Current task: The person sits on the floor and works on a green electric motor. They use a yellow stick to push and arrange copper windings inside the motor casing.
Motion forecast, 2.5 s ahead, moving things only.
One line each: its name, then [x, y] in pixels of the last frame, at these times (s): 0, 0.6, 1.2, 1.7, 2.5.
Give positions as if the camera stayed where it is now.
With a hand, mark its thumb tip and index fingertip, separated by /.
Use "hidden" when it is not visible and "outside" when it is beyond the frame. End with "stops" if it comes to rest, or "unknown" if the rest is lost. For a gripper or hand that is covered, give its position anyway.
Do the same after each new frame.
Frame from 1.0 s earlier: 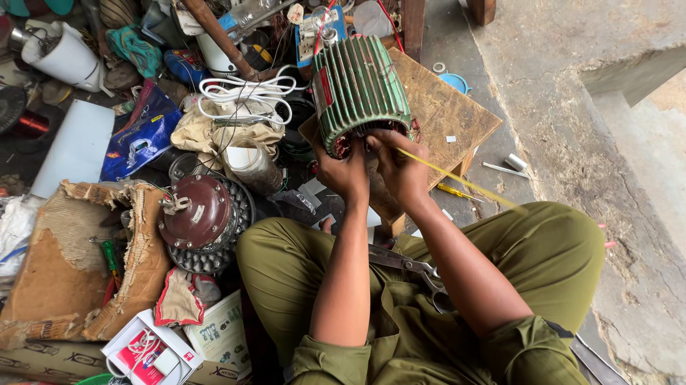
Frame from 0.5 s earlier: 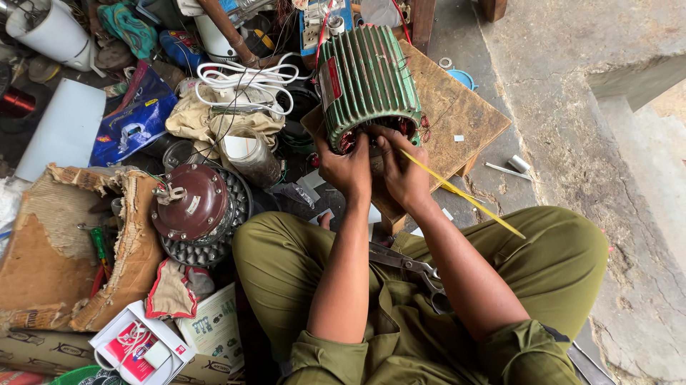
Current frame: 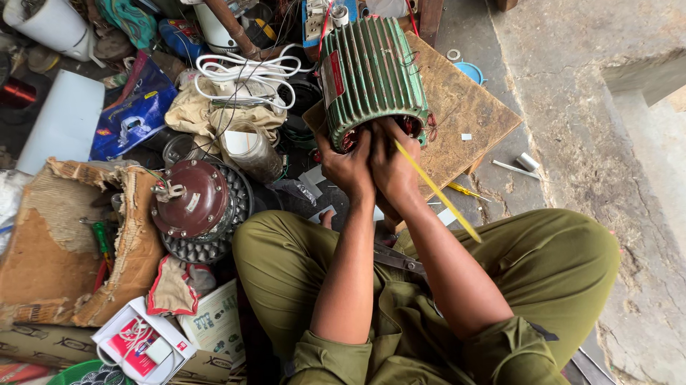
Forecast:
thin yellow stick: [435, 189] [422, 221] [428, 225] [458, 199] [403, 214]
right hand: [378, 130]/[376, 121] [381, 145]/[379, 129] [383, 147]/[377, 129] [386, 132]/[381, 119] [373, 141]/[374, 127]

